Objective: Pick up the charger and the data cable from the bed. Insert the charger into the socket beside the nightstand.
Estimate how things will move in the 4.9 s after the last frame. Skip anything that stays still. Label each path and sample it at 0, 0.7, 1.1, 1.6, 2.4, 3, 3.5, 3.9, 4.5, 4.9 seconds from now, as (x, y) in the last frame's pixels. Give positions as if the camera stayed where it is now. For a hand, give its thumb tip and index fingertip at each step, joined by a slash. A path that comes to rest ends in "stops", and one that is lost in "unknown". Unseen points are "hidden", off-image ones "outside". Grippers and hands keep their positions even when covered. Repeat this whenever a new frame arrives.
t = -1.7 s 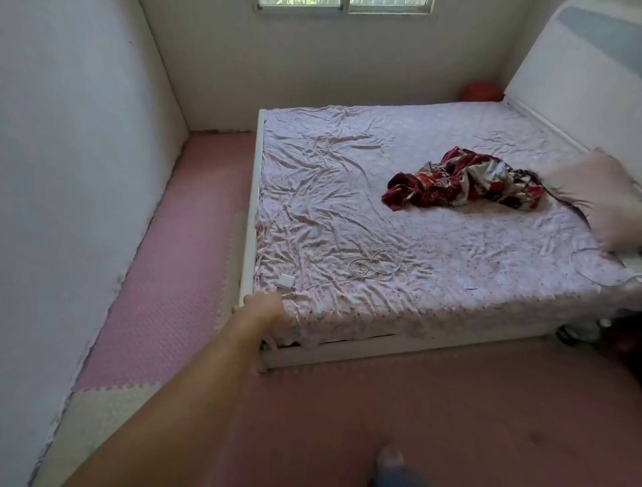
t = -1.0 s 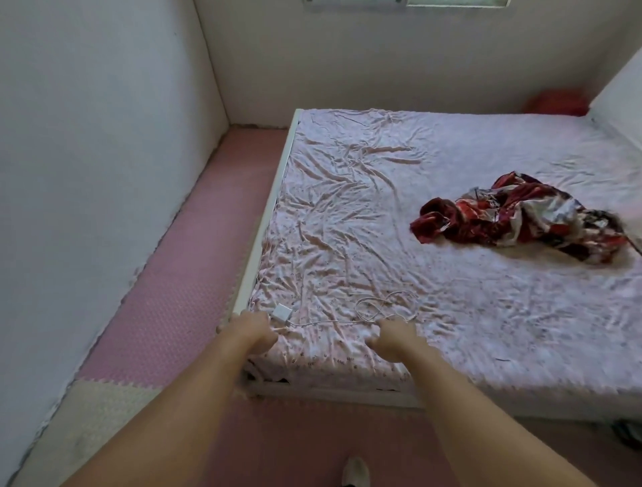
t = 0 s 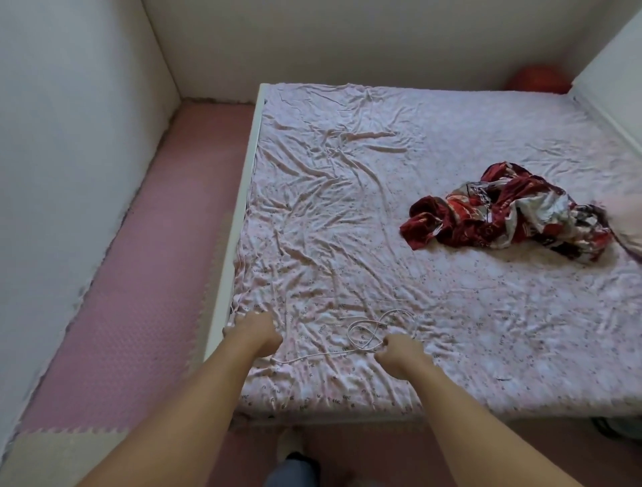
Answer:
white charger plug: (265, 348) (265, 348) (265, 348) (267, 346) (265, 346) (275, 336) (280, 329) (282, 320) (319, 274) (418, 261)
white data cable: (368, 335) (368, 335) (368, 335) (374, 335) (372, 329) (373, 330) (371, 323) (383, 319) (469, 327) (599, 406)
left hand: (272, 335)/(266, 322) (278, 344)/(269, 328) (278, 352)/(267, 337) (275, 347)/(255, 336) (275, 334)/(259, 346) (279, 330)/(277, 332) (283, 321)/(283, 324) (285, 312)/(287, 314) (318, 265)/(323, 264) (423, 254)/(420, 252)
right hand: (379, 352)/(386, 347) (363, 345)/(373, 325) (359, 351)/(371, 337) (367, 341)/(386, 336) (364, 336)/(370, 336) (372, 333)/(371, 335) (370, 325)/(365, 321) (387, 315)/(385, 310) (470, 313)/(475, 307) (621, 399)/(632, 394)

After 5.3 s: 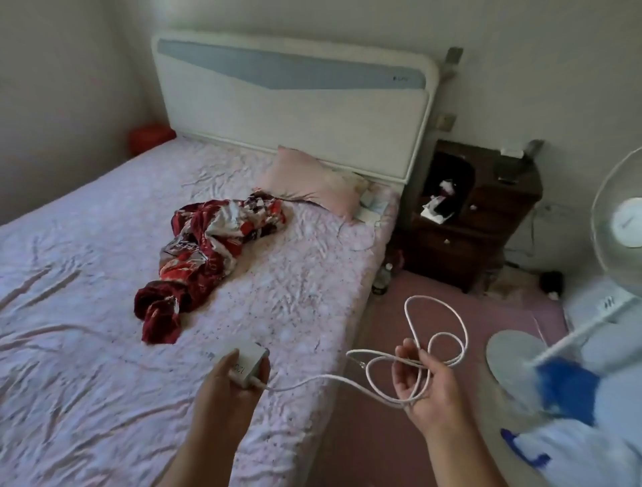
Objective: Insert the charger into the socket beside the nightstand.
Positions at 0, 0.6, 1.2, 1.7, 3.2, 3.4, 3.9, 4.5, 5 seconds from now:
white charger plug: (242, 362) (340, 277) (402, 238) (418, 203) (449, 161) (451, 156) (448, 138) (451, 132) (458, 123)
white data cable: (406, 363) (477, 297) (527, 266) (522, 232) (531, 179) (528, 176) (517, 152) (514, 142) (519, 131)
left hand: (240, 348)/(243, 348) (343, 266)/(337, 271) (407, 227)/(397, 231) (423, 194)/(419, 200) (455, 154)/(446, 160) (456, 149)/(450, 155) (452, 132)/(447, 138) (454, 126)/(447, 133) (462, 116)/(453, 123)
right hand: (410, 349)/(405, 342) (480, 285)/(477, 278) (529, 255)/(529, 248) (533, 225)/(533, 219) (544, 172)/(541, 170) (540, 168)/(537, 168) (528, 148)/(527, 145) (524, 135)/(521, 136) (526, 125)/(524, 125)

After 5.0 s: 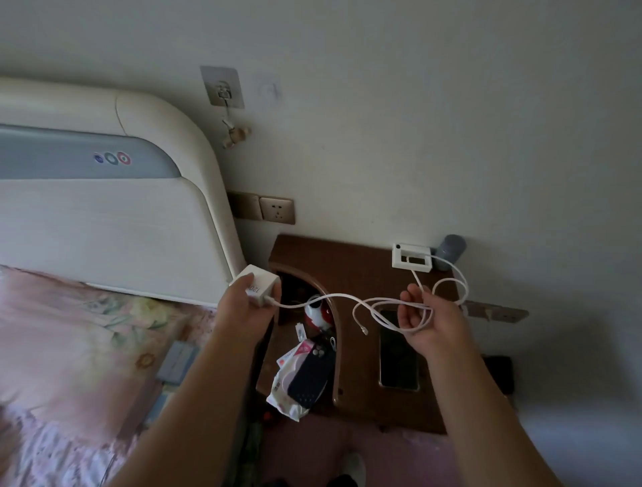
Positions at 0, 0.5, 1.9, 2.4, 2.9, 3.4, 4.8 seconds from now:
white charger plug: (258, 284) (257, 257) (274, 230) (274, 226) (273, 224) (275, 222) (275, 218)
white data cable: (398, 305) (381, 295) (367, 278) (361, 279) (357, 279) (357, 279) (370, 288)
left hand: (257, 276)/(253, 276) (263, 252)/(255, 251) (273, 222)/(270, 220) (273, 219)/(268, 216) (275, 219)/(270, 212) (275, 215)/(271, 211) (278, 209)/(272, 211)
right hand: (414, 292)/(411, 284) (395, 282)/(394, 276) (374, 265)/(373, 261) (368, 267)/(367, 261) (365, 268)/(363, 262) (365, 267)/(364, 261) (380, 276)/(378, 272)

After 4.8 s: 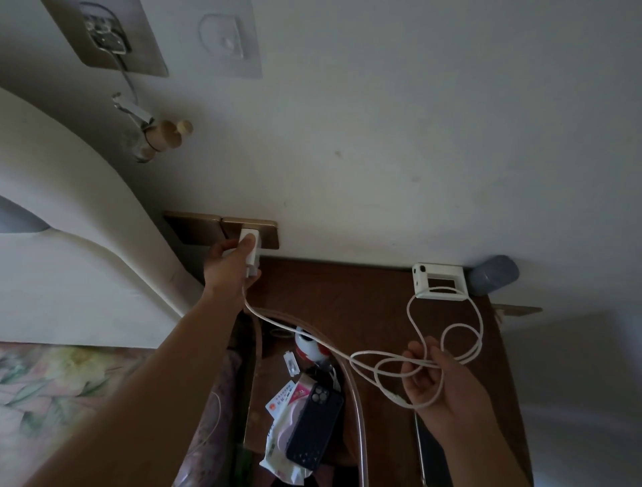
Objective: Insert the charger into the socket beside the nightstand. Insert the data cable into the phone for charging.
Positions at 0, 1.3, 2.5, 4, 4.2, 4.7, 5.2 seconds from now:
white data cable: (409, 363) (439, 365) (449, 370) (462, 344) (453, 342) (472, 358) (474, 357)
black smartphone in clear case: (432, 454) (432, 454) (432, 454) (432, 454) (432, 454) (432, 454) (441, 423)
left hand: (252, 237)/(243, 238) (249, 249)/(239, 251) (248, 248)/(237, 248) (351, 380)/(362, 365) (389, 413)/(399, 400) (429, 404)/(440, 376) (420, 388)/(436, 364)
right hand: (423, 346)/(416, 335) (446, 390)/(461, 390) (393, 364)/(386, 366) (547, 415)/(535, 417) (499, 472)/(480, 461) outside outside

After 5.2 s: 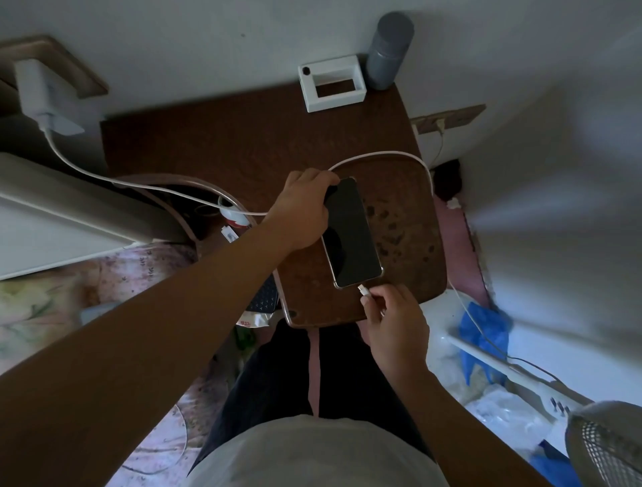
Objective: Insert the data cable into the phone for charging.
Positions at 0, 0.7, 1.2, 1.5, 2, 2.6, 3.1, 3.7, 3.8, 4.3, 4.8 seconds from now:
left hand: (316, 202)/(334, 176) (308, 197)/(316, 178) (313, 209)/(316, 184) (315, 210)/(318, 184) (316, 204)/(319, 177) (315, 204)/(321, 182) (315, 203)/(321, 179) (314, 203)/(320, 179) (315, 203)/(321, 179) stops
right hand: (363, 296)/(367, 293) (359, 293)/(361, 289) (361, 297)/(364, 296) (360, 292)/(364, 289) (359, 288)/(362, 285) (357, 285)/(361, 288) stops

